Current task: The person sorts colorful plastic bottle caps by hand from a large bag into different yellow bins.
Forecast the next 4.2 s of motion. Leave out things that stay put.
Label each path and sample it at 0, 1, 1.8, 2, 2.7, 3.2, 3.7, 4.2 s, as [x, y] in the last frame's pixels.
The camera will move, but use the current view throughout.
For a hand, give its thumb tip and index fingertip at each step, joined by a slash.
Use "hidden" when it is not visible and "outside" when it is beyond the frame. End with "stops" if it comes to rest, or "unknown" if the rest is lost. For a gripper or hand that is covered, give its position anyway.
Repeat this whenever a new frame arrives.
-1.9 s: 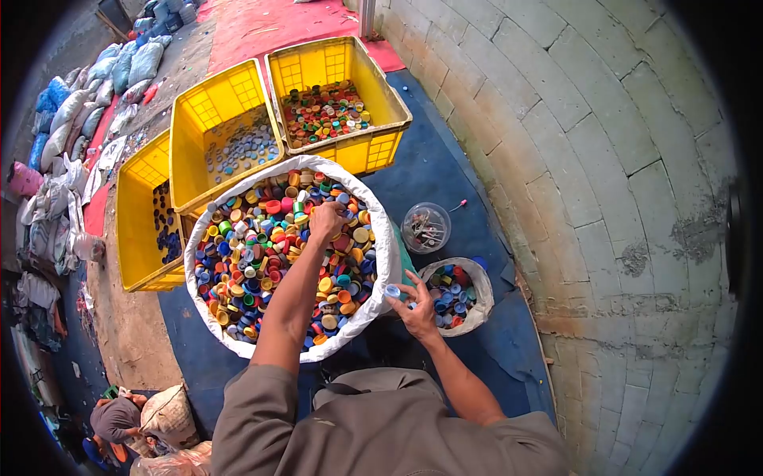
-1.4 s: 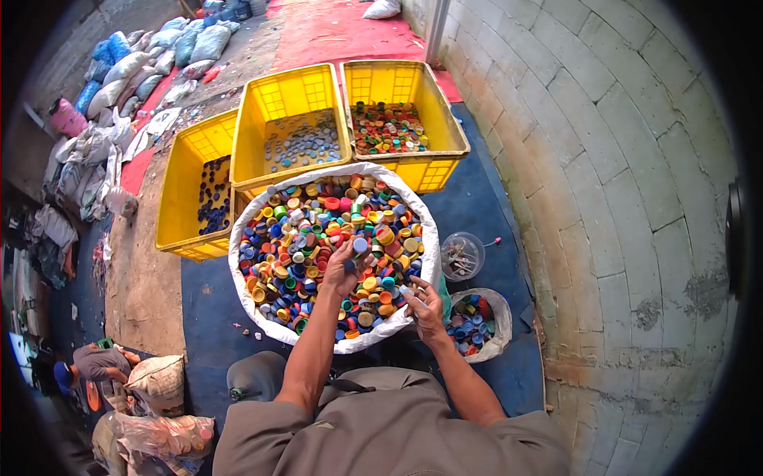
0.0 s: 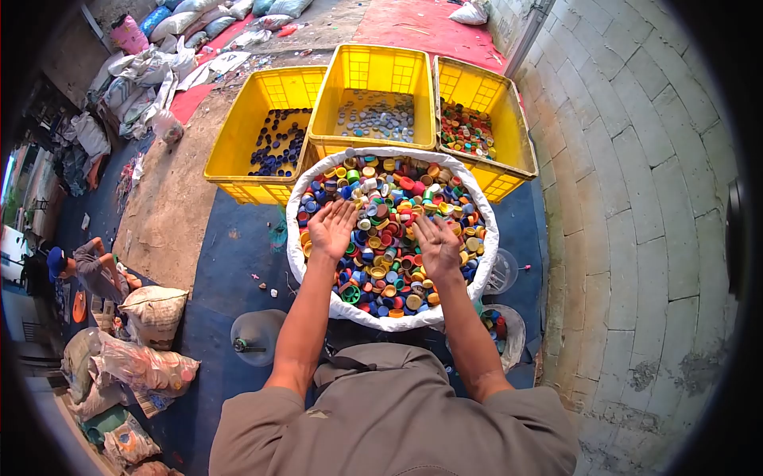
red bottle caps: hidden hidden hidden [420, 293] [442, 318] hidden hidden hidden
red bottle caps: hidden hidden hidden hidden hidden [382, 265] [359, 297] hidden
left hand: [327, 204]/[341, 199] [341, 297]/[343, 296] [373, 269]/[368, 264] [389, 248]/[380, 239] [393, 232]/[384, 232] [373, 258]/[380, 255] [358, 279]/[366, 282] [399, 266]/[395, 264]
right hand: [431, 236]/[435, 216] [386, 249]/[393, 222] [403, 271]/[406, 260] [430, 296]/[424, 285] [447, 310]/[442, 303] [427, 274]/[434, 261] [416, 266]/[425, 244] [441, 263]/[449, 255]

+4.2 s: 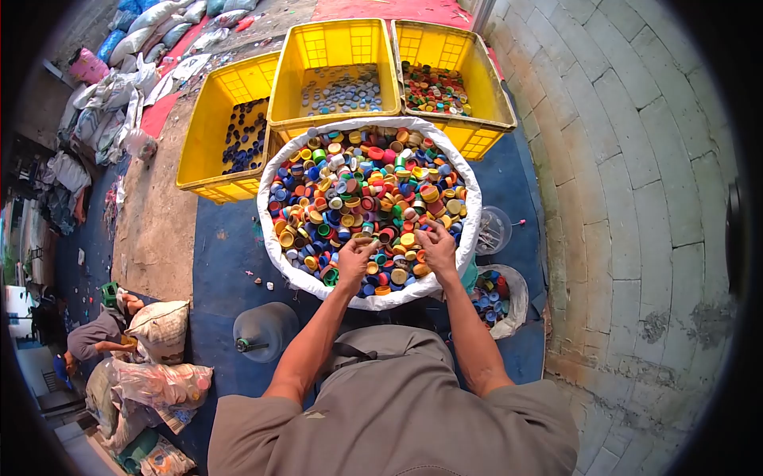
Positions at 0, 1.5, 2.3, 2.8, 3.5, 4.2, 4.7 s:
left hand: [375, 241]/[372, 240] [385, 219]/[398, 218] [400, 79]/[423, 100] [330, 230]/[341, 228] [321, 275]/[325, 274] [326, 278]/[328, 277] [323, 247]/[310, 235]
right hand: [419, 232]/[427, 222] [445, 252]/[437, 245] [501, 154]/[491, 137] [435, 273]/[432, 265] [400, 226]/[405, 202] [395, 219]/[401, 191] [410, 242]/[401, 234]

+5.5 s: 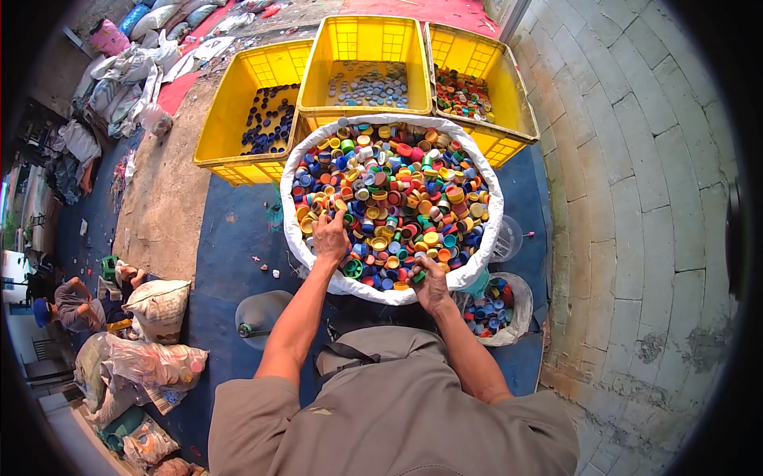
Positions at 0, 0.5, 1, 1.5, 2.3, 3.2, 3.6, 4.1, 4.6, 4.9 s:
green bottle caps: [418, 275] hidden hidden hidden [414, 253] [439, 263] [505, 114] hidden hidden hidden
small green bottle cap: hidden [338, 244] [333, 276] [339, 274] [348, 271] hidden hidden hidden hidden hidden
large green spoked cap: [352, 268] [352, 268] [352, 268] [355, 266] [369, 241] [396, 253] [481, 98] hidden hidden hidden
left hand: [342, 227]/[344, 212] [341, 254]/[338, 232] [328, 260]/[333, 255] [362, 276]/[350, 266] [354, 243]/[359, 245] [390, 236]/[401, 235] [447, 88]/[464, 114] [376, 201]/[387, 204] [362, 260]/[366, 261] [366, 261]/[368, 262]
right hand: [424, 256]/[416, 260] [407, 219]/[414, 208] [405, 217]/[413, 205] [411, 226]/[418, 218] [418, 245]/[415, 236] [450, 263]/[439, 250] [527, 158]/[509, 140] [468, 254]/[471, 242] [437, 251]/[441, 241] [434, 246]/[445, 224]

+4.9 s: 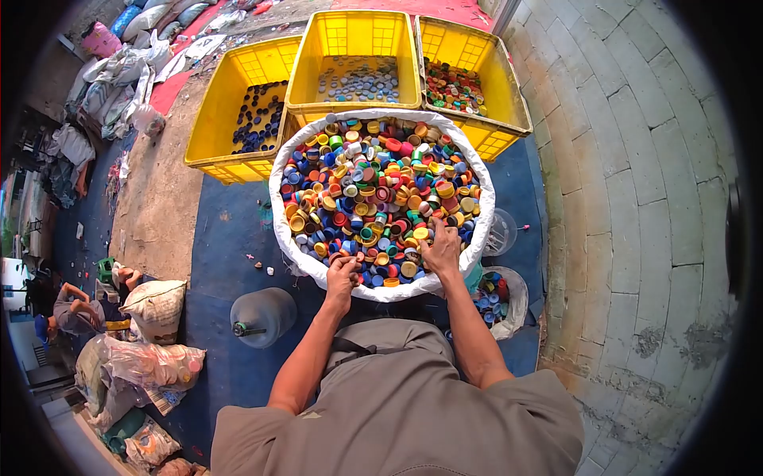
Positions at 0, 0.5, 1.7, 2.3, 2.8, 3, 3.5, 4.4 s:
orange bottle caps: hidden hidden [468, 273] [448, 261] [442, 254] [439, 251] [433, 244] [464, 271]
orange bottle caps: hidden hidden hidden [389, 250] [339, 279] [338, 279] hidden hidden
left hand: [354, 258]/[356, 259] [357, 259]/[358, 261] [434, 265]/[437, 254] [383, 249]/[384, 240] [330, 255]/[340, 256] [331, 256]/[339, 255] [356, 236]/[349, 235] [414, 208]/[417, 196]
right hand: [423, 242]/[434, 220] [424, 238]/[426, 215] [482, 276]/[470, 256] [445, 247]/[443, 246] [412, 245]/[417, 233] [413, 243]/[416, 232] [440, 242]/[437, 235] [470, 283]/[463, 260]

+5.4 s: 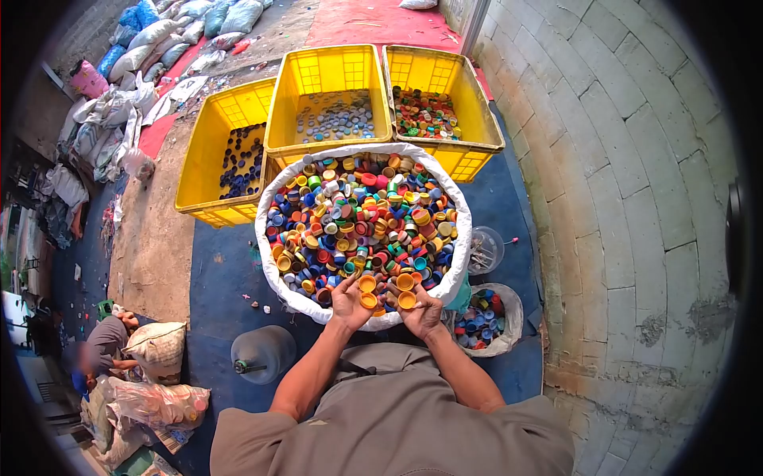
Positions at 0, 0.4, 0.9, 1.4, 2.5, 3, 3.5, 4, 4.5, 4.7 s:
orange bottle caps: [405, 292] [450, 191] hidden hidden hidden hidden hidden hidden hidden hidden
orange bottle caps: [367, 292] [412, 180] hidden hidden hidden hidden hidden hidden hidden hidden
yellow bottle caps: hidden hidden hidden hidden hidden hidden [302, 246] [276, 307] [272, 329] hidden
left hand: [354, 274]/[373, 272] [378, 156]/[413, 160] [330, 220]/[343, 230] [328, 286]/[332, 292] [311, 290]/[305, 289] [317, 253]/[300, 233] [306, 245]/[303, 240] [264, 305]/[273, 301] [264, 311]/[270, 314] [265, 299]/[268, 302]
right hand: [420, 302]/[404, 275] [472, 207]/[451, 182] [449, 262]/[446, 243] [388, 278]/[385, 274] [351, 255]/[355, 236] [384, 299]/[384, 283] [385, 295]/[378, 292] [311, 286]/[320, 280] [289, 269]/[272, 249] [295, 279]/[281, 253]

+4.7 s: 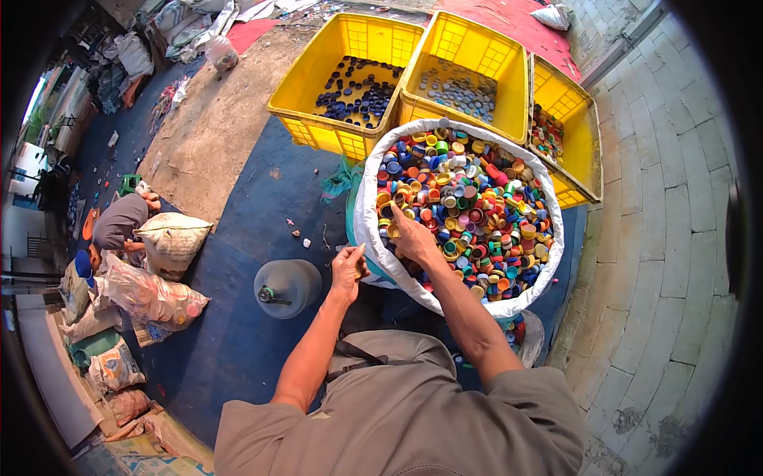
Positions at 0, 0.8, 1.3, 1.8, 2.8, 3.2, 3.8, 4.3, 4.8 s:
yellow bottle caps: hidden [442, 276] [440, 274] [452, 278] [492, 290] [505, 291] [537, 256] hidden hidden
yellow bottle caps: hidden hidden hidden [403, 218] [457, 250] [465, 272] [519, 234] hidden hidden
left hand: [361, 247]/[362, 251] [381, 212]/[387, 199] [400, 235]/[386, 216] [410, 218]/[405, 210] [459, 229]/[472, 234] [468, 255]/[478, 259] [522, 215]/[529, 223] [476, 188]/[486, 197] [425, 261]/[418, 262]
right hand: [398, 238]/[396, 205] [431, 281]/[447, 264] [427, 279]/[443, 260] [440, 284]/[455, 264] [503, 281]/[494, 270] [515, 291]/[510, 272] [551, 261]/[540, 243] [559, 266]/[559, 253] [505, 282]/[512, 279]

